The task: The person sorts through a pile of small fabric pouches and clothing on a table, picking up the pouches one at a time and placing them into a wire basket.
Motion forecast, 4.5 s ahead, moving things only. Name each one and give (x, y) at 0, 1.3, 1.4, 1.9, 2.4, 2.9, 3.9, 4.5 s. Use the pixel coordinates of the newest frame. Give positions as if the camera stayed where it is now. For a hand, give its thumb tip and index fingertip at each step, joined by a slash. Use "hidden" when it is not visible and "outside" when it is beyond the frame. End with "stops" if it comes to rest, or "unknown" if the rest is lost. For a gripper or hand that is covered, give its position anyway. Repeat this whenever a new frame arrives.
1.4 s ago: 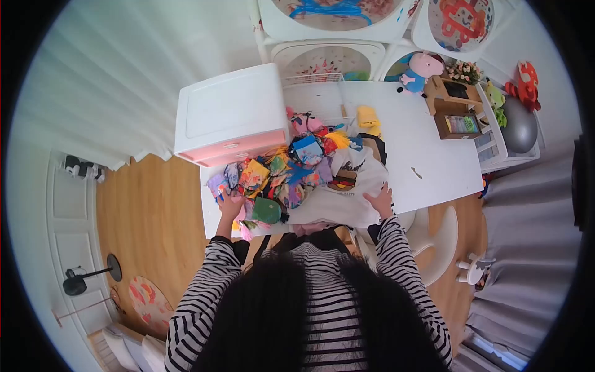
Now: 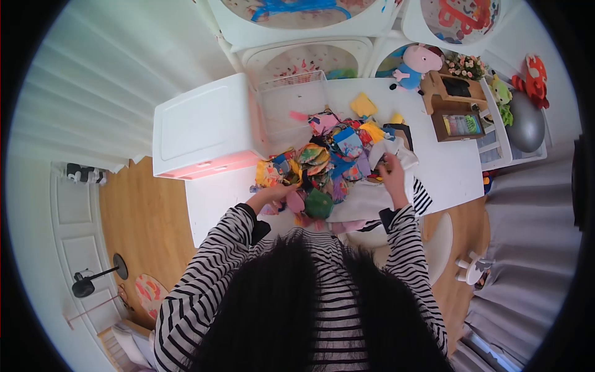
white wire basket: (296, 104) (293, 96) (294, 96) (319, 114) (321, 179) (266, 243) (208, 219) (202, 212)
light blue pouch with blue top: (348, 141) (355, 140) (359, 141) (373, 148) (387, 154) (355, 163) (311, 176) (267, 177)
pink patterned pouch: (324, 122) (324, 122) (324, 122) (353, 101) (342, 143) (275, 211) (217, 186) (226, 177)
left hand: (297, 186)/(288, 195) (290, 129)/(290, 126) (292, 124)/(292, 121) (306, 122)/(299, 114) (292, 186)/(285, 174) (230, 253)/(222, 243) (203, 246)/(197, 244) (208, 225)/(206, 220)
right hand: (379, 169)/(386, 155) (358, 152)/(364, 148) (360, 154)/(366, 149) (377, 159)/(380, 155) (391, 169)/(391, 170) (361, 175)/(361, 175) (316, 186)/(321, 184) (274, 180)/(278, 171)

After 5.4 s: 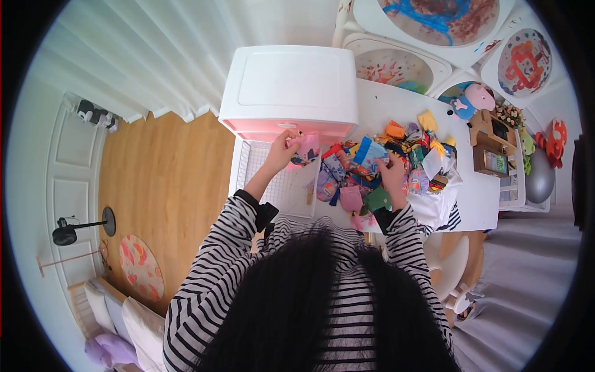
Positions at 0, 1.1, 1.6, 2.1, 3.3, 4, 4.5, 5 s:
light blue pouch with blue top: (371, 154) (376, 148) (375, 156) (390, 143) (402, 134) (397, 133) (341, 143) (279, 144)
pink patterned pouch: (304, 149) (331, 151) hidden hidden hidden hidden hidden hidden
green fabric pouch: hidden (343, 149) (341, 162) (340, 149) (338, 150) (326, 172) hidden hidden
yellow floral pouch: hidden (358, 141) (357, 153) (369, 139) (377, 131) (324, 144) (318, 147) (275, 129)
left hand: (297, 146)/(295, 143) (338, 136)/(348, 130) (338, 147)/(342, 145) (323, 142)/(328, 127) (317, 140)/(323, 127) (313, 141)/(314, 130) (325, 146)/(327, 134) (272, 149)/(274, 131)
right hand: (378, 160)/(381, 158) (379, 157)/(379, 144) (380, 164)/(381, 154) (395, 154)/(395, 141) (407, 146)/(404, 141) (403, 147)/(395, 145) (339, 155)/(338, 153) (369, 176)/(367, 173)

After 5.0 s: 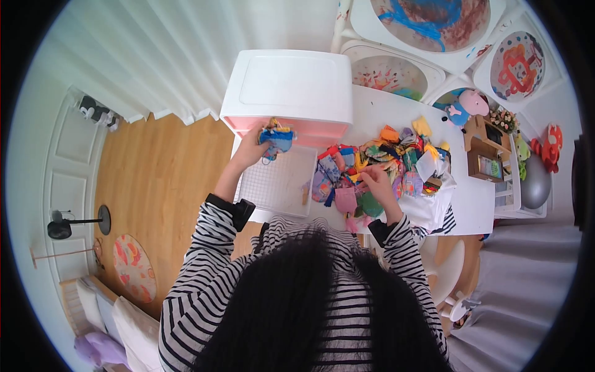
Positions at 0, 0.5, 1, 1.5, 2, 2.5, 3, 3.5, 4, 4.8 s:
light blue pouch with blue top: (277, 140) (302, 165) (300, 166) (303, 167) (303, 167) hidden hidden hidden hidden hidden
pink and green pouch with red top: (330, 154) (330, 154) (327, 156) (343, 147) (322, 136) (328, 138) (295, 169) hidden hidden hidden
blue and white floral pouch: (330, 167) (330, 167) (328, 164) (352, 152) (355, 149) (309, 146) (302, 163) (301, 162) (307, 160) (307, 160)
plain pink pouch: (346, 200) (346, 200) (346, 200) (346, 200) (346, 200) (346, 200) (346, 200) (346, 206) (325, 197) (347, 180)
purple patterned pouch: (321, 188) (321, 188) (321, 188) (321, 188) (321, 188) (321, 188) (321, 188) (321, 188) (328, 181) (343, 167)
left hand: (270, 145)/(273, 128) (297, 164)/(299, 157) (297, 166)/(287, 154) (300, 151)/(297, 144) (314, 132)/(319, 135) (310, 148)/(313, 142) (301, 161)/(296, 154) (297, 169)/(289, 157) (285, 167)/(279, 161) (302, 173)/(302, 167)
right hand: (363, 174)/(361, 171) (337, 172)/(342, 159) (331, 168)/(338, 163) (363, 154)/(361, 159) (369, 150)/(364, 152) (332, 155)/(329, 155) (340, 194)/(341, 187) (343, 195)/(341, 190) (322, 188)/(324, 187) (353, 175)/(357, 173)

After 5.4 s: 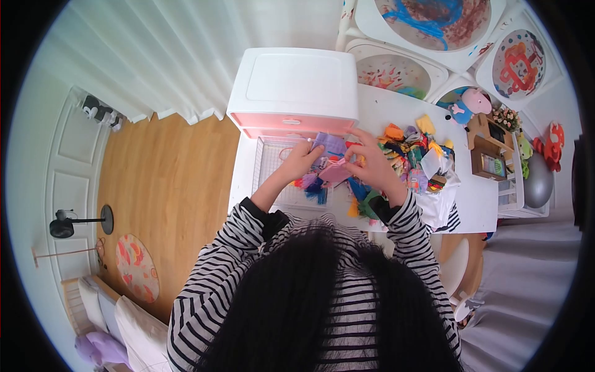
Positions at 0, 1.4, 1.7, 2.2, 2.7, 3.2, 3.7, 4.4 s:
plain pink pouch: (336, 171) (282, 159) (282, 157) (280, 157) (280, 157) (280, 157) hidden hidden
purple patterned pouch: (329, 147) (282, 150) hidden hidden hidden hidden hidden hidden
pink pouch with red top: (352, 145) (352, 145) (354, 143) (341, 133) (313, 127) (313, 151) hidden hidden
light blue pouch with blue top: hidden (345, 158) (347, 155) (351, 150) (360, 145) (320, 145) (282, 152) (281, 158)
left hand: (322, 148)/(320, 158) (278, 156)/(271, 152) (278, 156)/(268, 142) (332, 149)/(336, 153) (298, 130)/(304, 133) (320, 149)/(323, 144) (276, 155)/(273, 146) (287, 175)/(291, 162)
right hand: (348, 164)/(353, 159) (348, 169)/(347, 164) (357, 162)/(356, 155) (367, 157)/(366, 153) (376, 152)/(374, 148) (340, 154)/(334, 145) (340, 198)/(338, 178) (333, 208)/(334, 177)

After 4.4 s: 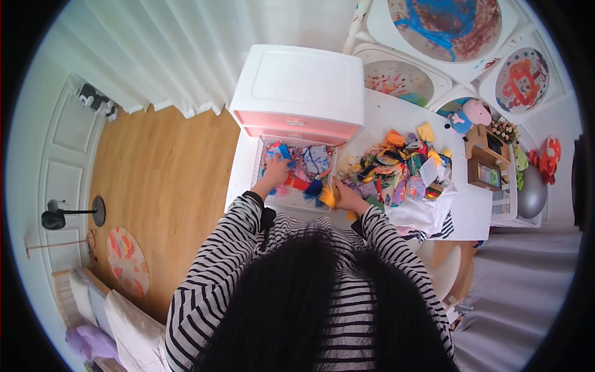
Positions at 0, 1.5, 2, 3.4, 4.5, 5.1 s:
green pouch with yellow top: (337, 191) (278, 151) (278, 152) (280, 158) (280, 158) hidden
yellow printed pouch: hidden hidden hidden (356, 159) (342, 152) (276, 149)
peach pouch with orange top: hidden hidden hidden hidden (361, 169) (283, 154)
left hand: (287, 173)/(291, 159) (274, 149)/(269, 140) (290, 169)/(285, 151) (349, 151)/(356, 151) (349, 155)/(355, 157) (279, 155)/(279, 147)
right hand: (332, 208)/(334, 177) (371, 175)/(374, 165) (382, 173)/(384, 159) (366, 187)/(365, 183) (367, 155)/(365, 151) (344, 196)/(344, 190)

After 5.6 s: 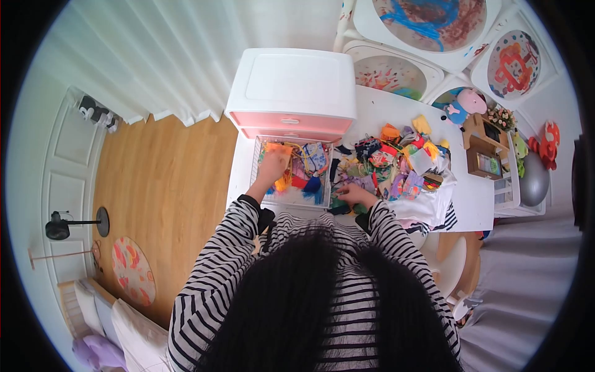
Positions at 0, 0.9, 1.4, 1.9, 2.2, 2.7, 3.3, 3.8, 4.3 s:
teal pouch with navy top: (340, 202) (335, 137) (298, 142) (276, 158) (274, 161) (276, 161) (276, 161) (279, 163) (297, 159)
cream pouch with red top: (383, 156) (383, 156) (383, 156) (383, 156) (383, 156) (383, 156) (384, 155) (393, 151) (373, 140)
left hand: (282, 162)/(283, 149) (326, 150)/(325, 148) (285, 136)/(284, 133) (273, 148)/(273, 139) (284, 163)/(283, 155) (288, 180)/(284, 161) (288, 182)/(284, 161) (288, 180)/(284, 161) (359, 153)/(359, 153)
right hand: (338, 199)/(337, 195) (355, 160)/(351, 140) (339, 180)/(333, 169) (349, 191)/(349, 184) (364, 189)/(367, 176) (363, 195)/(367, 179) (377, 169)/(381, 158) (396, 164)/(393, 158) (390, 163)/(382, 152)

